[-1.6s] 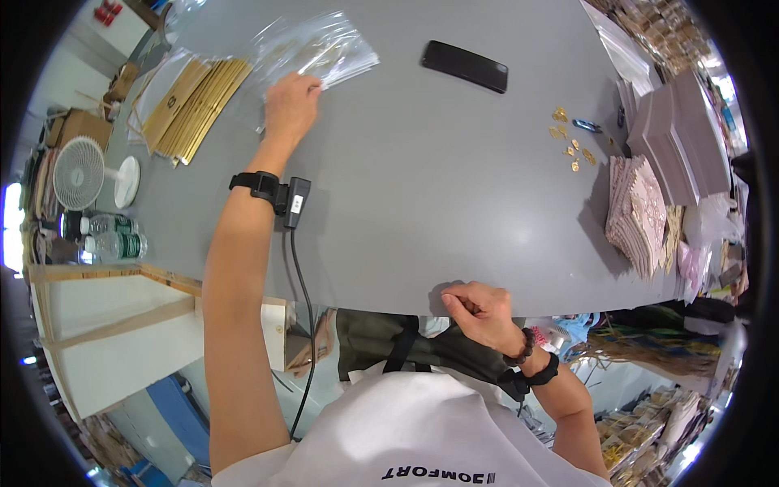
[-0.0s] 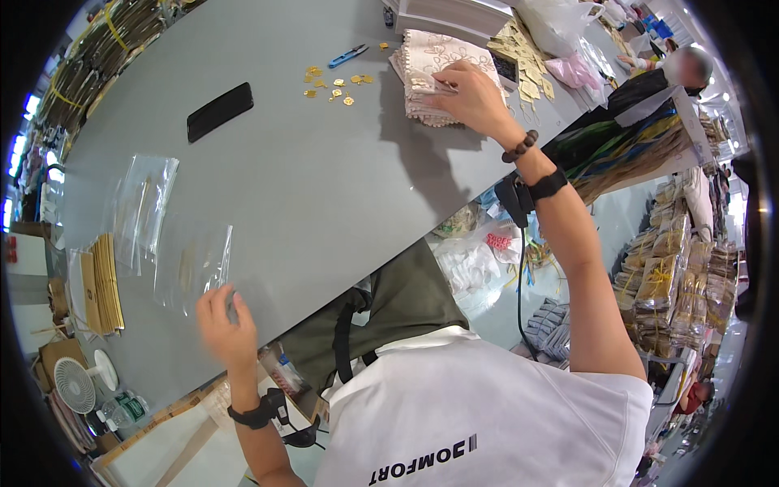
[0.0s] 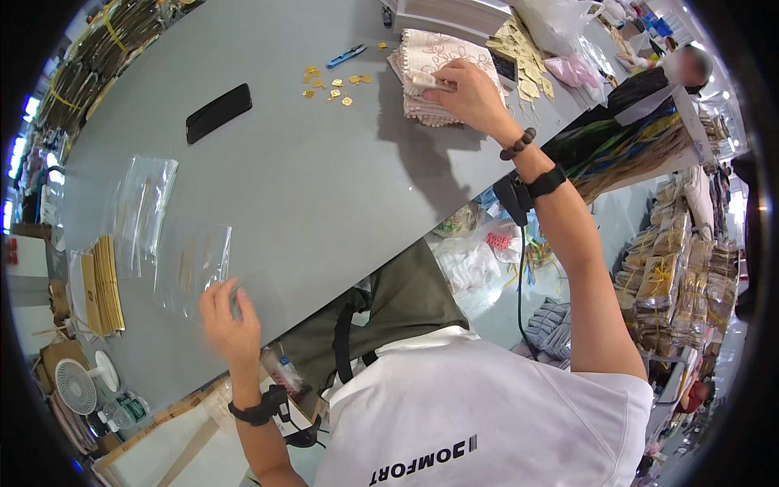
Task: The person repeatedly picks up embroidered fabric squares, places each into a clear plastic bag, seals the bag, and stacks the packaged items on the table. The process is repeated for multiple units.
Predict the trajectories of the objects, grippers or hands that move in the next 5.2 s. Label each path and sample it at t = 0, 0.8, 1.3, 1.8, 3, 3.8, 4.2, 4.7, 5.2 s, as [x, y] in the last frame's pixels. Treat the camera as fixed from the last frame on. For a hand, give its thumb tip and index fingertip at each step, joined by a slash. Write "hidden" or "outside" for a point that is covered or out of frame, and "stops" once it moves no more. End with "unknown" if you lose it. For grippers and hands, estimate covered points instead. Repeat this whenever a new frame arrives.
pink embroidered fabric square: [446, 66] [443, 63] [345, 215] [331, 230] [316, 226] [331, 227] [331, 227] [323, 238] [317, 216]
clear plastic zip bag: [195, 268] [195, 268] [195, 268] [195, 268] [195, 268] [195, 268] [195, 268] [195, 268] [237, 289]
small gold tag: hidden hidden [347, 96] [316, 139] [302, 294] [291, 266] [289, 266] [291, 257] hidden
left hand: [236, 294]/[230, 283] [419, 72]/[425, 77] [297, 228]/[303, 229] [281, 263]/[262, 251] [312, 298]/[317, 300] [293, 269]/[287, 267] [293, 271]/[288, 269] [224, 293]/[214, 289] [295, 291]/[289, 253]
right hand: [427, 87]/[437, 76] [425, 93]/[422, 76] [342, 103]/[354, 101] [319, 142]/[320, 135] [320, 295]/[313, 291] [302, 262]/[300, 258] [299, 261]/[300, 255] [308, 248]/[288, 240] [275, 231]/[260, 194]

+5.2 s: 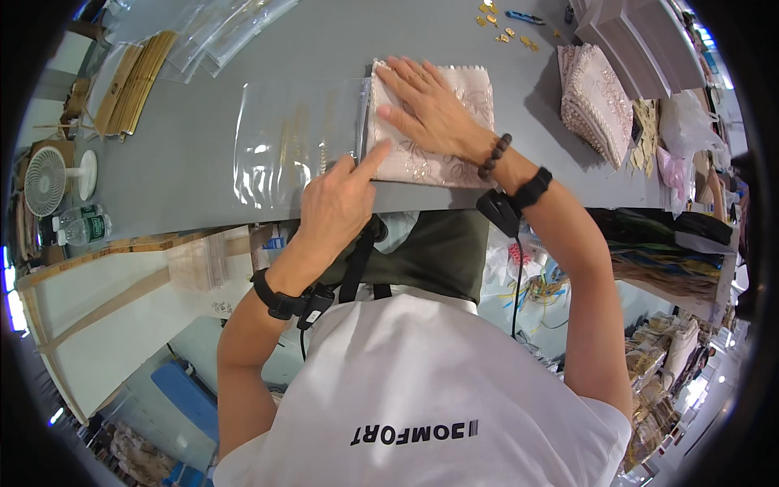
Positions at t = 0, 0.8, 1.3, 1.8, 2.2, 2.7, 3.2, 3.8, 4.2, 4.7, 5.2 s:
pink embroidered fabric square: [431, 125] [398, 159] [360, 152] [341, 143] [328, 136] [309, 141] [304, 141] [308, 144] [313, 170] [256, 272] [197, 262]
clear plastic zip bag: [302, 144] [299, 149] [318, 115] [321, 133] [326, 137] [308, 143] [305, 142] [309, 145] [312, 172] [258, 271] [202, 261]
small gold tag: hidden hidden hidden hidden hidden [293, 86] [289, 84] [295, 85] [304, 109] hidden hidden
left hand: [357, 181]/[380, 141] [337, 99]/[330, 87] [300, 160]/[291, 169] [350, 198]/[348, 213] [292, 136]/[281, 115] [314, 134]/[303, 100] [321, 138]/[303, 96] [343, 226]/[354, 237] [340, 253]/[348, 267] [262, 300]/[262, 294] [201, 257]/[199, 259]
right hand: [379, 112]/[382, 70] [352, 176]/[351, 123] [310, 152]/[318, 96] [297, 153]/[320, 85] [292, 159]/[293, 96] [311, 164]/[315, 103] [328, 208]/[330, 118] [358, 228]/[360, 234] [402, 154]/[407, 159] [405, 176]/[406, 181] [420, 173]/[420, 174]

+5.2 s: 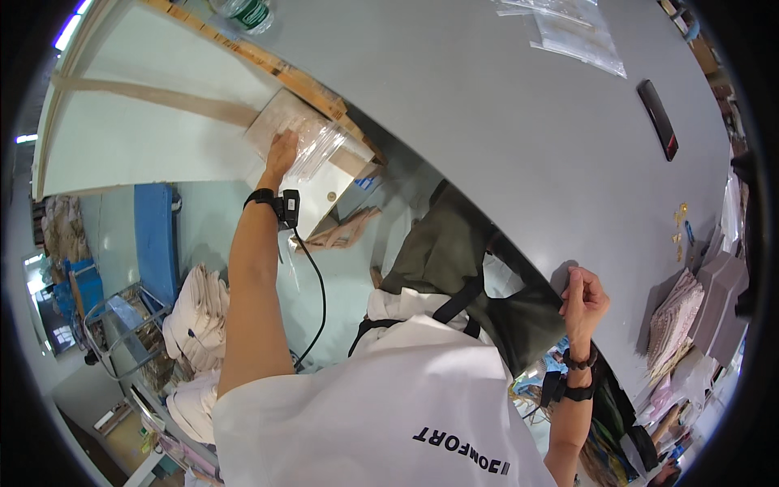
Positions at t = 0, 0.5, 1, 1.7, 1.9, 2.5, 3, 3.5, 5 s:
pink embroidered fabric square: [292, 136] hidden hidden hidden hidden hidden hidden hidden [357, 165]
pink embroidered fabric square: [678, 320] [678, 320] [678, 320] [677, 319] [670, 312] [670, 309] [674, 316] [655, 309] [602, 284]
clear plastic zip bag: [296, 139] hidden hidden hidden hidden hidden hidden hidden [356, 166]
left hand: [296, 134]/[290, 133] [375, 65]/[386, 51] [626, 262]/[629, 257] [670, 298]/[667, 283] [669, 296]/[663, 281] [646, 344]/[644, 334] [664, 353]/[643, 347] [661, 282]/[651, 272] [556, 265]/[559, 244]
right hand: [573, 272]/[567, 269] [557, 276]/[556, 271] [674, 337]/[681, 334] [664, 336]/[672, 333] [659, 344]/[654, 348] [663, 341]/[657, 350] [672, 350]/[668, 346] [641, 347]/[641, 346] [658, 236]/[660, 234]

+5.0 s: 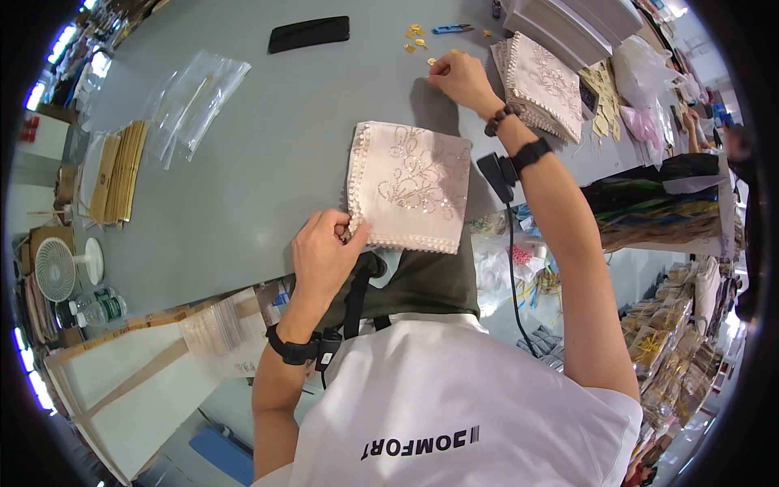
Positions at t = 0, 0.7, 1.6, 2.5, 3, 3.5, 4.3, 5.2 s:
pink embroidered fabric square: [410, 186] [406, 182] [409, 186] [411, 185] [407, 178] [440, 155] [440, 154] [431, 186]
clear plastic zip bag: [201, 100] [201, 100] [201, 100] [201, 100] [201, 100] [201, 99] [306, 153] [308, 186]
small gold tag: [432, 62] [368, 252] [365, 222] [364, 219] [358, 216] [397, 157] [397, 152] hidden
left hand: [360, 229]/[343, 217] [374, 261]/[372, 265] [358, 226]/[355, 220] [357, 229]/[355, 222] [341, 220]/[342, 212] [203, 119]/[203, 105] [264, 234]/[263, 227] [361, 211]/[366, 179]
right hand: [427, 78]/[429, 73] [382, 265]/[382, 255] [378, 225]/[374, 220] [376, 224]/[372, 217] [372, 229]/[366, 218] [397, 165]/[397, 147] [293, 218]/[294, 208] [390, 203]/[385, 151]

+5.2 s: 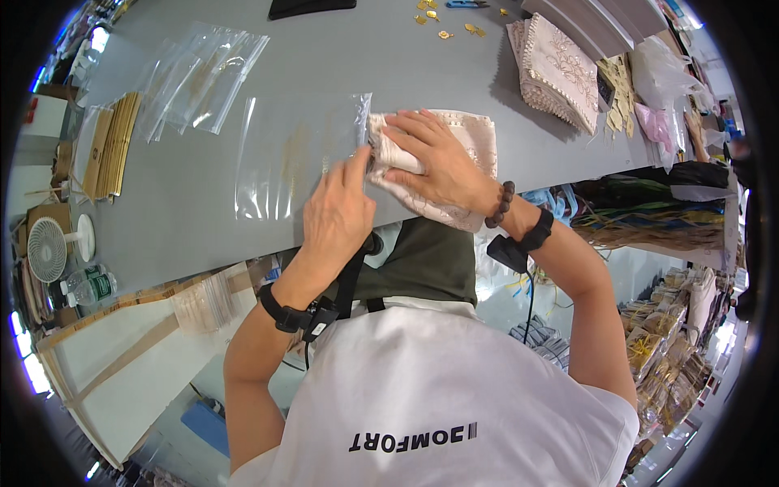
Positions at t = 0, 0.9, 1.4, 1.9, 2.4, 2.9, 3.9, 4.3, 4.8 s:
pink embroidered fabric square: [435, 164] [326, 212] [323, 163] [302, 162] [290, 172] [282, 173] [297, 193] [293, 260] [211, 301]
clear plastic zip bag: [302, 158] [282, 191] [285, 157] [291, 170] [284, 179] [279, 178] [295, 196] [291, 262] [215, 300]
small gold tag: hidden hidden hidden hidden [259, 125] [248, 129] [261, 143] hidden hidden
left hand: [359, 186]/[366, 153] [344, 169]/[338, 162] [320, 216]/[322, 232] [280, 191]/[275, 184] [287, 184]/[269, 155] [297, 188]/[281, 148] [332, 271]/[338, 275] [276, 300]/[276, 285] [200, 309]/[197, 312]
right hand: [390, 180]/[388, 125] [301, 252]/[284, 211] [271, 174]/[286, 101] [264, 188]/[259, 126] [297, 202]/[296, 141] [318, 232]/[295, 155] [358, 173]/[368, 180] [369, 227]/[376, 224] [386, 218]/[387, 215]

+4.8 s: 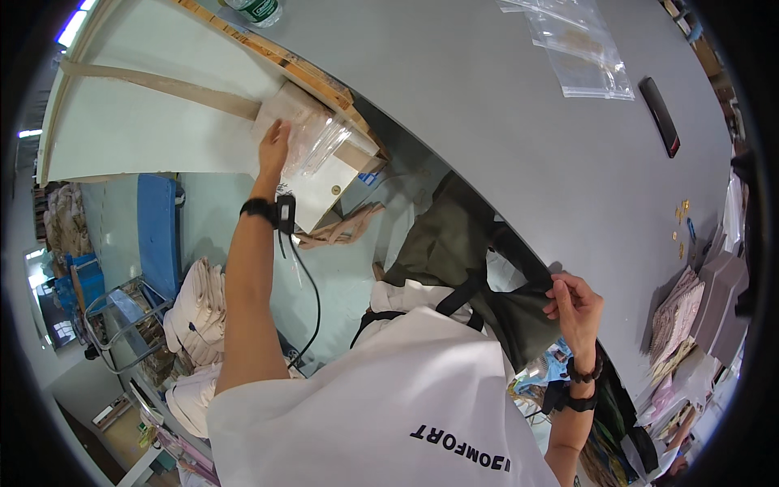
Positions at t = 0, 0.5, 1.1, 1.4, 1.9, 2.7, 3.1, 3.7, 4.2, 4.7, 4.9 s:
pink embroidered fabric square: [298, 134] hidden hidden hidden hidden [353, 149] stops
pink embroidered fabric square: [679, 317] [679, 317] [671, 307] [669, 306] [676, 319] [611, 270] [628, 280] [638, 286] stops
clear plastic zip bag: [302, 136] hidden hidden hidden hidden [354, 151] stops
small gold tag: hidden hidden hidden hidden hidden [660, 220] [650, 250] [581, 286] [559, 303] [565, 294] [585, 270]
left hand: [289, 130]/[279, 128] [268, 95]/[257, 83] [642, 300]/[648, 295] [635, 351]/[633, 344] [686, 305]/[676, 299] [589, 242]/[578, 225] [589, 270]/[599, 240] [578, 296]/[574, 293] [550, 303]/[546, 298] [562, 293]/[544, 296] [574, 268]/[573, 260]
right hand: [556, 282]/[551, 278] [583, 295]/[582, 288] [661, 345]/[655, 349] [662, 342]/[654, 344] [673, 356]/[670, 350] [662, 222]/[662, 222] [646, 256]/[648, 249] [584, 299]/[591, 286] [564, 316]/[574, 306] [570, 308]/[577, 303] [588, 284]/[593, 277]

